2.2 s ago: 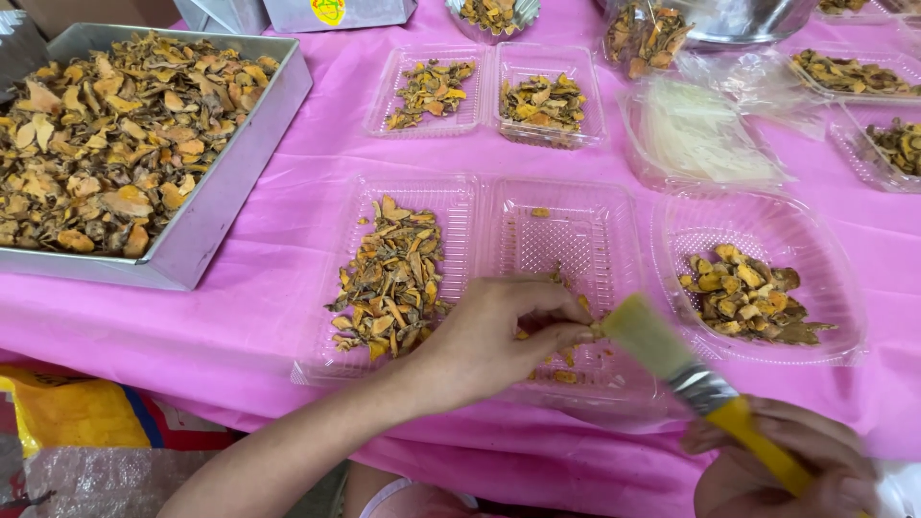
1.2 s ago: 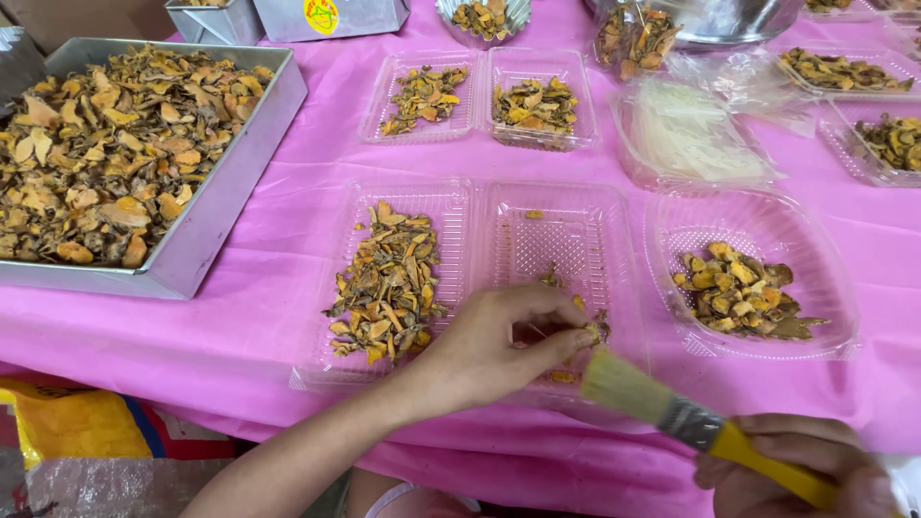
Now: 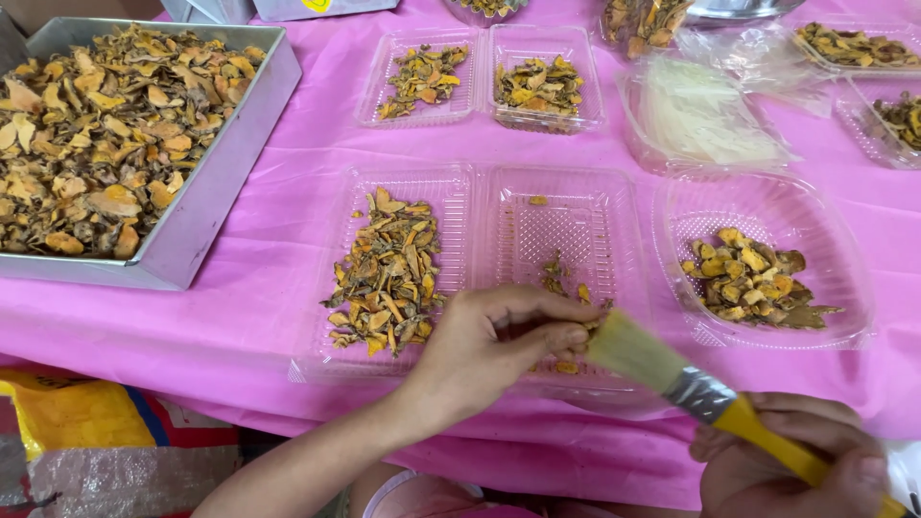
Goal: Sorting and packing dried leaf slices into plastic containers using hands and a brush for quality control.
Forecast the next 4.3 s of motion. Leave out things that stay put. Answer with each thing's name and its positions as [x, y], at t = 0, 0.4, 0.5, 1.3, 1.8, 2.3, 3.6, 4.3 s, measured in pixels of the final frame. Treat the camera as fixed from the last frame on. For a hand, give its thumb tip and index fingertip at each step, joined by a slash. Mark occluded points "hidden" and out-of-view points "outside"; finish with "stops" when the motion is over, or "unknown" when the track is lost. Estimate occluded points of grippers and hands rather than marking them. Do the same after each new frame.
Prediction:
yellow-handled paintbrush: [712, 401] [682, 408] [707, 408] [794, 410] [734, 404] [740, 399] [712, 392] [710, 416]
dried yellow-brown slice: [591, 327] [605, 311] [611, 315] hidden hidden hidden hidden hidden
dried yellow-brown slice: hidden hidden hidden hidden hidden hidden [601, 324] [739, 243]
left hand: [583, 337]/[597, 315] [590, 321]/[608, 302] [605, 322]/[620, 299] [573, 302]/[577, 299] [558, 301]/[566, 296] [563, 316]/[574, 308] [587, 329]/[603, 317] [715, 260]/[720, 274]
right hand: [866, 472]/[775, 424] [830, 464]/[739, 428] [859, 468]/[763, 425] [845, 400]/[864, 419] [893, 437]/[792, 423] [902, 441]/[802, 421] [855, 467]/[774, 416] [859, 460]/[760, 441]

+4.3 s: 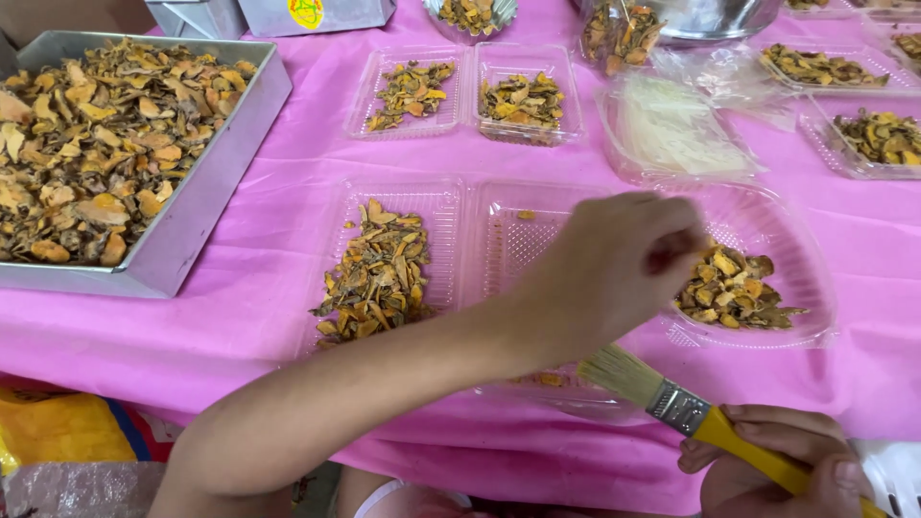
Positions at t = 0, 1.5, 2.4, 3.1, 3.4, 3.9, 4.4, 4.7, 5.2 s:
yellow-handled paintbrush: [689, 414] [679, 388] [702, 399] [714, 410] [673, 437] [732, 417] [760, 402] [742, 399] [733, 398]
dried yellow-brown slice: hidden [575, 323] [589, 350] [589, 344] [591, 349] [697, 273] hidden hidden hidden
left hand: [685, 261]/[690, 274] [562, 324]/[576, 317] [583, 370]/[585, 339] [581, 364]/[587, 336] [587, 360]/[593, 337] [694, 283]/[700, 281] [577, 298]/[553, 319] [516, 326]/[546, 315] [519, 325]/[545, 346]
right hand: [828, 452]/[737, 438] [811, 439]/[733, 416] [854, 461]/[760, 428] [842, 469]/[782, 440] [821, 487]/[741, 442] [906, 493]/[793, 436] [810, 394]/[860, 416] [837, 399]/[814, 420] [817, 384]/[802, 419]

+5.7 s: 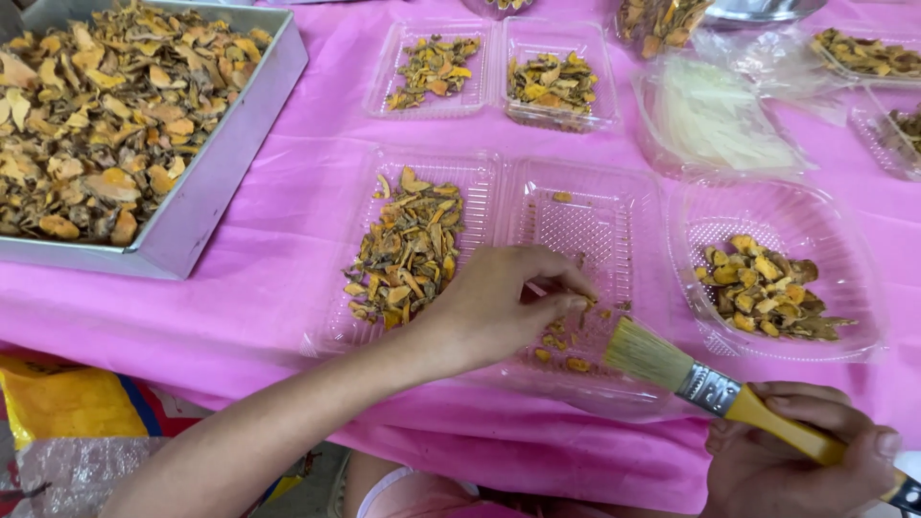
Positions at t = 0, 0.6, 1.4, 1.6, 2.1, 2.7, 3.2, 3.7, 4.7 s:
yellow-handled paintbrush: [719, 394] [720, 394] [716, 412] [721, 411] [707, 411] [744, 382] [754, 431] [822, 423] [743, 417]
dried yellow-brown slice: [591, 302] [612, 311] [619, 319] [622, 322] [614, 320] [609, 305] hidden hidden hidden
left hand: [582, 304]/[597, 300] [604, 322]/[612, 298] [614, 328]/[634, 301] [616, 327]/[640, 299] [601, 327]/[621, 308] [604, 303]/[609, 290] outside/[899, 240] [610, 362]/[637, 377] [630, 336]/[641, 327]
right hand: [891, 439]/[784, 418] [883, 485]/[785, 414] [898, 496]/[781, 444] [901, 499]/[785, 440] [889, 485]/[767, 436] [902, 461]/[804, 410] outside/[816, 453] outside/[889, 446] [916, 482]/[824, 448]

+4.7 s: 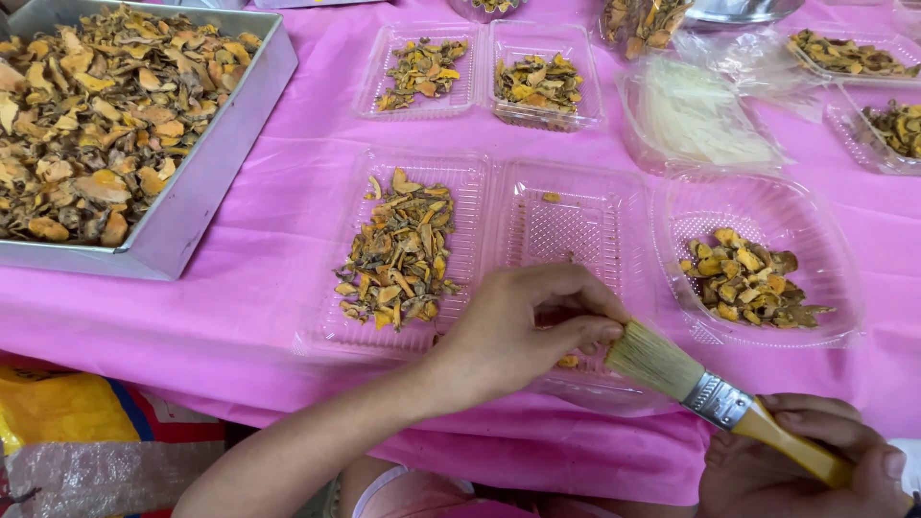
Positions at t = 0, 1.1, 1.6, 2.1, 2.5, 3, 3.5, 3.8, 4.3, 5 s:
yellow-handled paintbrush: [727, 406] [736, 433] [765, 425] [798, 416] [770, 425] [782, 415] [774, 412] [772, 410] [767, 409] [718, 377]
dried yellow-brown slice: [622, 329] [702, 295] [846, 316] [722, 318] [882, 235] hidden hidden hidden hidden hidden
left hand: [614, 327]/[624, 318] [697, 299]/[706, 286] [825, 319]/[847, 312] [713, 318]/[731, 304] [868, 229]/[852, 250] [541, 361]/[572, 343] [542, 311]/[548, 328] [525, 325]/[539, 314] [542, 334]/[545, 330] [584, 316]/[596, 311]
right hand: [890, 463]/[804, 433] [920, 515]/[812, 462] unknown

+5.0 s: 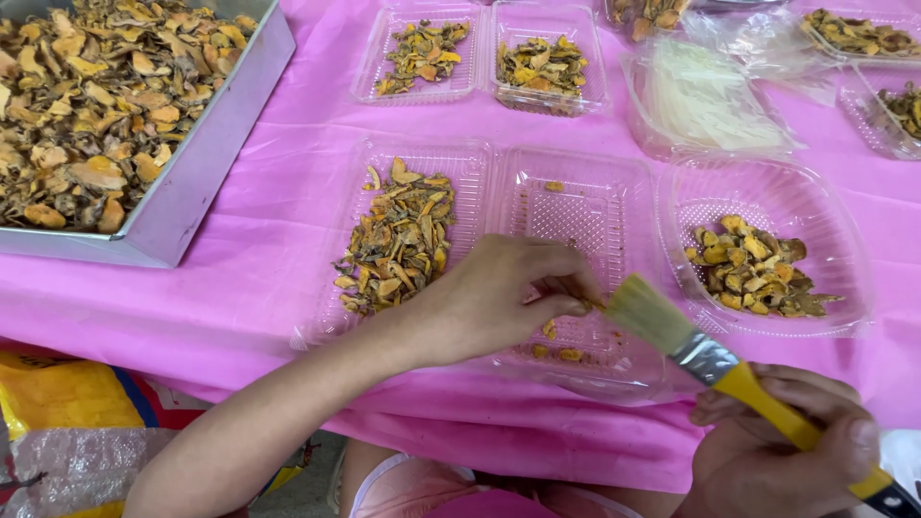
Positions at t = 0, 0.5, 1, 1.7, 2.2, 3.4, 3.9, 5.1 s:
yellow-handled paintbrush: [715, 367] [750, 375] [745, 369] [698, 394] [719, 402] [747, 380] [720, 365] [708, 372]
thin dried orange slice: [594, 305] [619, 312] [627, 302] [609, 299] [789, 246] hidden hidden hidden
dried yellow-brown slice: hidden hidden hidden hidden hidden hidden [585, 264] [608, 286]
left hand: [579, 305]/[592, 300] [602, 310]/[614, 307] [607, 310]/[635, 295] [596, 316]/[613, 296] [795, 257]/[787, 265] [540, 257]/[565, 264] [577, 263]/[587, 267] [597, 290]/[620, 280]
right hand: [864, 433]/[759, 405] [904, 475]/[800, 401] [900, 468]/[796, 400] [882, 478]/[763, 418] [896, 455]/[771, 428] [920, 431]/[810, 409] [874, 407]/[774, 389] [876, 433]/[776, 395]

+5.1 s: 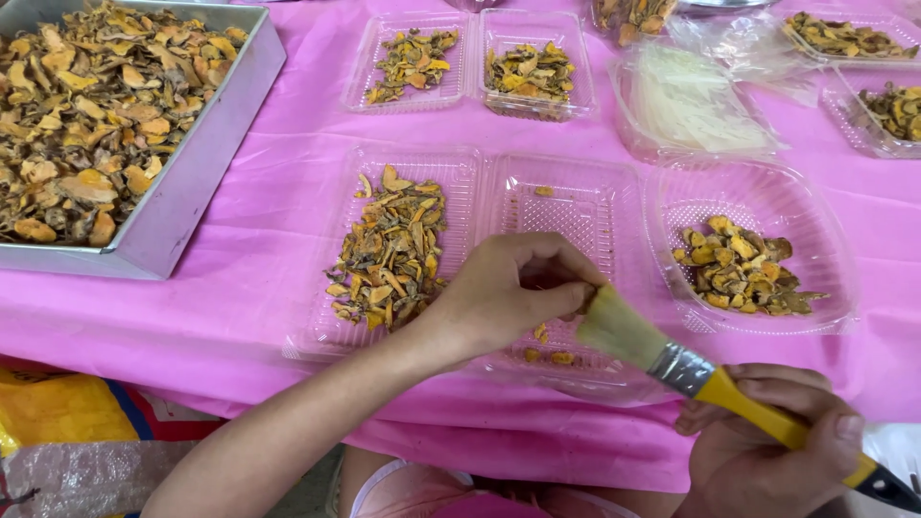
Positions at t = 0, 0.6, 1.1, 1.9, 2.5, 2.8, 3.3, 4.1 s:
yellow-handled paintbrush: [692, 376] [733, 395] [757, 387] [728, 383] [706, 385] [671, 386] [667, 392] [651, 351]
dried yellow-brown slice: [591, 292] [728, 209] hidden hidden hidden hidden hidden hidden
small dried orange slice: hidden hidden hidden hidden hidden [582, 305] [592, 301] [559, 282]
left hand: [581, 296]/[603, 286] [721, 211]/[734, 221] [524, 326]/[536, 319] [514, 331]/[534, 341] [542, 319]/[543, 328] [563, 310]/[582, 301] [577, 309]/[590, 297] [547, 287]/[564, 281]
right hand: [855, 434]/[759, 397] [895, 456]/[791, 412] outside/[819, 409] [898, 431]/[794, 404] [864, 423]/[763, 408] [819, 419]/[727, 402] [829, 434]/[728, 412] [788, 380]/[704, 363]

